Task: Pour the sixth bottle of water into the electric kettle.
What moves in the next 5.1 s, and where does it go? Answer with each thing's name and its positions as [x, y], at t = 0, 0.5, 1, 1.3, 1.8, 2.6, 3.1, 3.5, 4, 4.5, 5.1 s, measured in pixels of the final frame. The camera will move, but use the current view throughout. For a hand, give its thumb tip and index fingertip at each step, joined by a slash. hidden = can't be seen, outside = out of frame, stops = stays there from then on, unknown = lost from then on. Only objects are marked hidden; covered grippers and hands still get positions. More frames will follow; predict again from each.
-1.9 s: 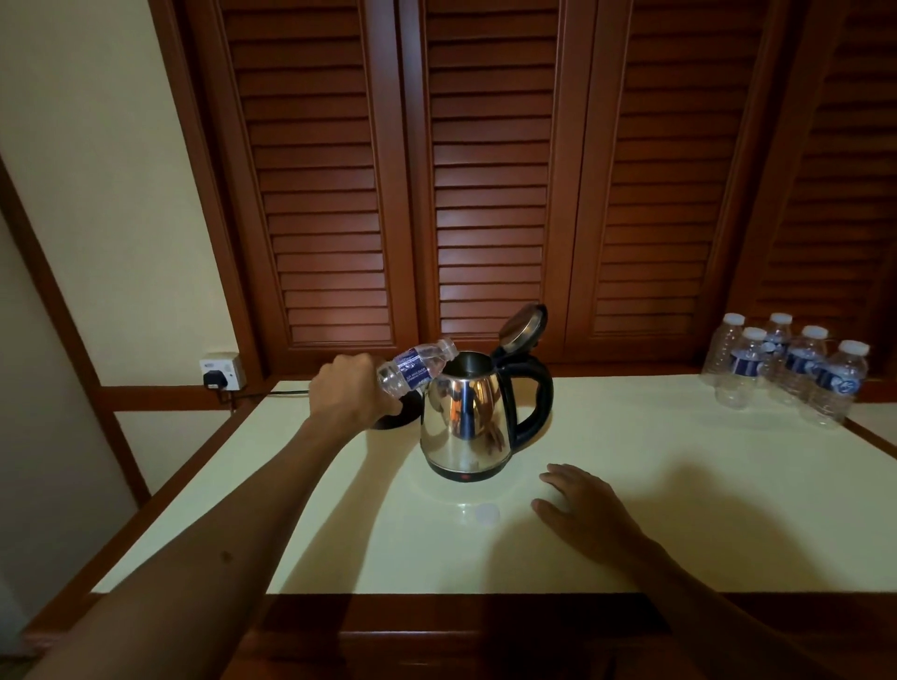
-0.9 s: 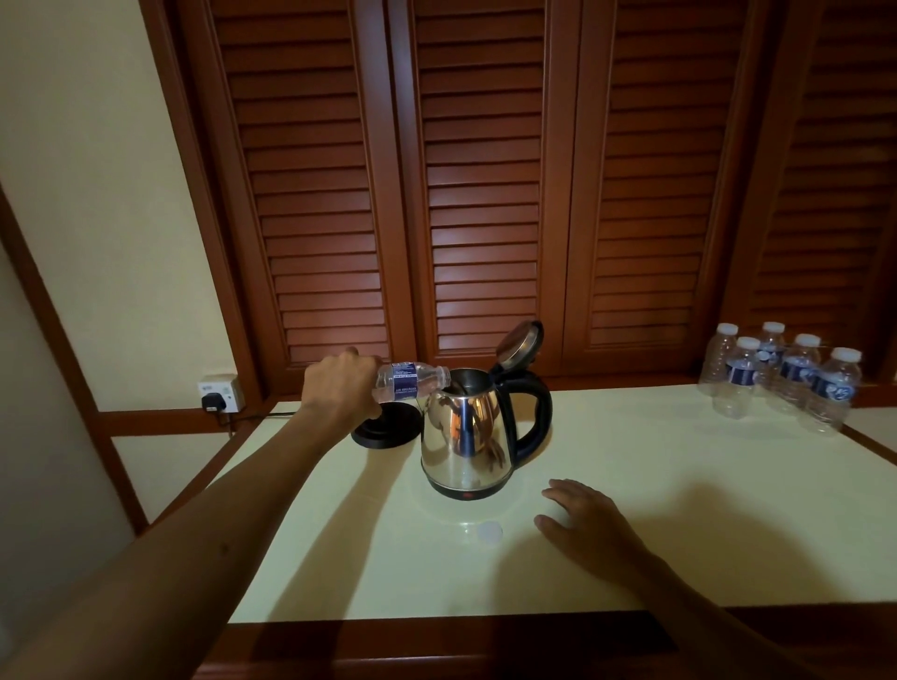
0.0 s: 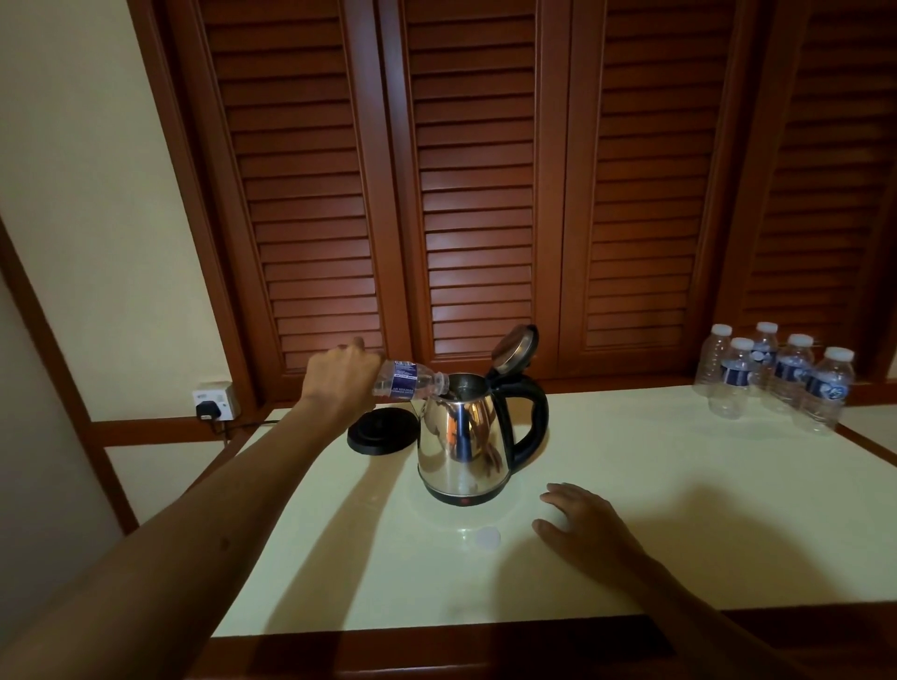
small clear water bottle with blue label: [399, 380] [406, 372] [419, 364] [420, 363] [394, 394] [382, 486] [376, 489] stops
white bottle cap: [488, 537] [488, 537] [488, 537] [488, 537] [488, 537] [488, 537] [475, 537] [398, 430] [382, 440] stops
left hand: [374, 399]/[378, 349] [384, 384]/[390, 338] [399, 362]/[421, 320] [399, 363]/[419, 321] [377, 431]/[361, 402] [417, 522]/[397, 493] [417, 524]/[398, 489] [414, 530]/[403, 493] stops
right hand: [536, 521]/[540, 492] [537, 520]/[540, 491] [536, 519]/[540, 491] [536, 518]/[539, 490] [537, 518]/[541, 492] [546, 522]/[555, 525] [461, 548]/[461, 527] [389, 435]/[390, 423] [391, 438]/[384, 444] [359, 450]/[390, 437] [361, 437]/[390, 433]

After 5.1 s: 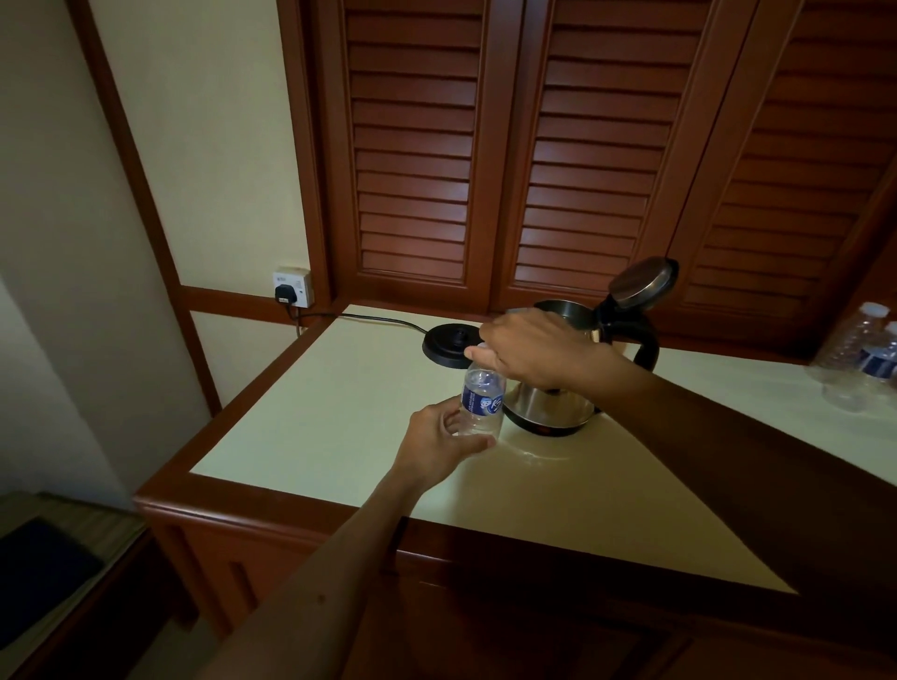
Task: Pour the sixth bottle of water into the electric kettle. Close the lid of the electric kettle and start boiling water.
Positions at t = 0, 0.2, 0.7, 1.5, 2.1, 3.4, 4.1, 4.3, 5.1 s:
small clear water bottle with blue label: [482, 398] [482, 397] [545, 410] outside outside outside stops
white bottle cap: [487, 352] [488, 352] [551, 367] outside outside outside stops
left hand: [495, 443]/[488, 412] [496, 441]/[487, 409] [505, 461]/[494, 430] [736, 473]/[712, 444] [777, 429]/[742, 406] [596, 460]/[599, 467] [552, 387]/[530, 327] [551, 385]/[529, 331] [549, 392]/[522, 332]
right hand: [465, 343]/[491, 347] [470, 365]/[475, 357] [524, 409]/[533, 370] [851, 438]/[889, 408] [889, 419]/outside [690, 380]/[687, 374] [596, 310]/[615, 260] [577, 326]/[580, 277] [630, 335]/[632, 300]

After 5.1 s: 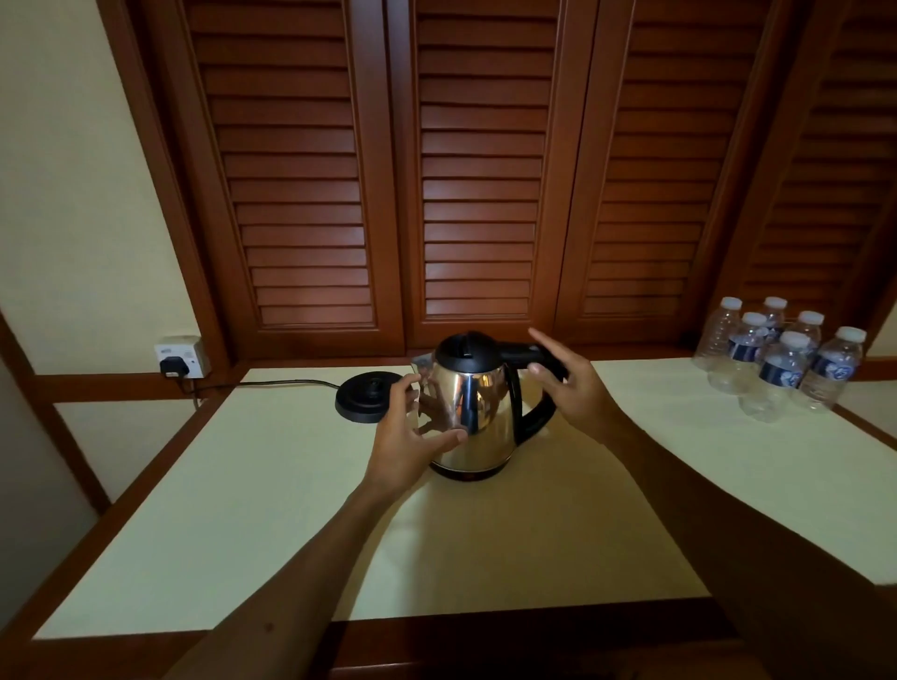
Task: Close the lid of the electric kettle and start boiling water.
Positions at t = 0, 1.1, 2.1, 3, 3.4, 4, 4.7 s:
steel electric kettle with black lid and handle: [469, 411] [401, 361] [372, 352] stops
left hand: [465, 439]/[428, 381] [411, 384]/[356, 315] [362, 362]/[339, 312] [369, 357]/[336, 311] [363, 359]/[339, 309] stops
right hand: [532, 368]/[528, 333] [474, 321]/[465, 295] [425, 309]/[415, 290] [427, 310]/[421, 293] stops

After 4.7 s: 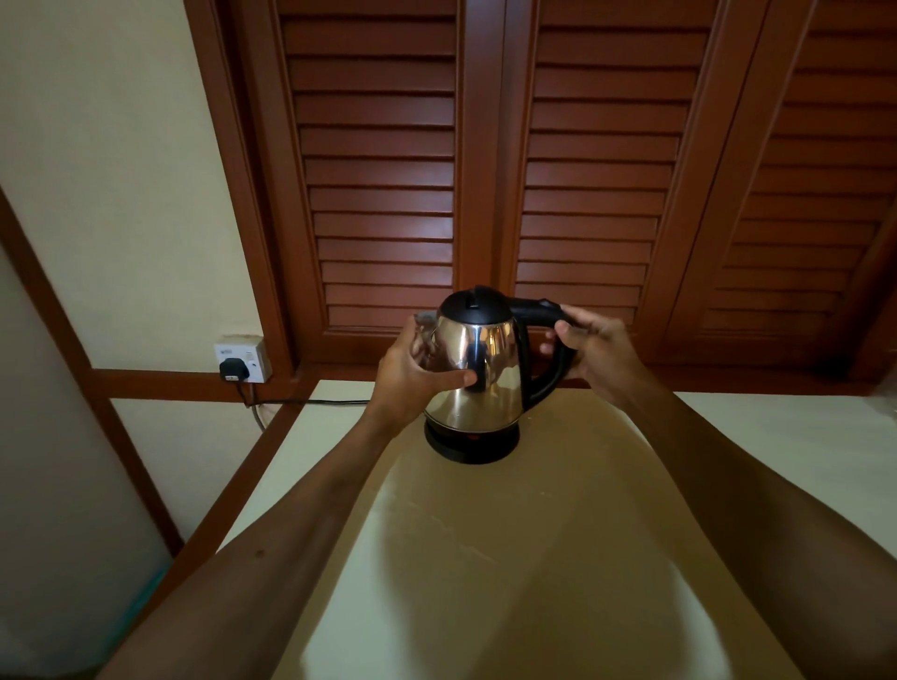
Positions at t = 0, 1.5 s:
left hand: [474, 382]/[445, 326] [478, 400]/[443, 330]
right hand: [560, 331]/[551, 307] [544, 309]/[539, 326]

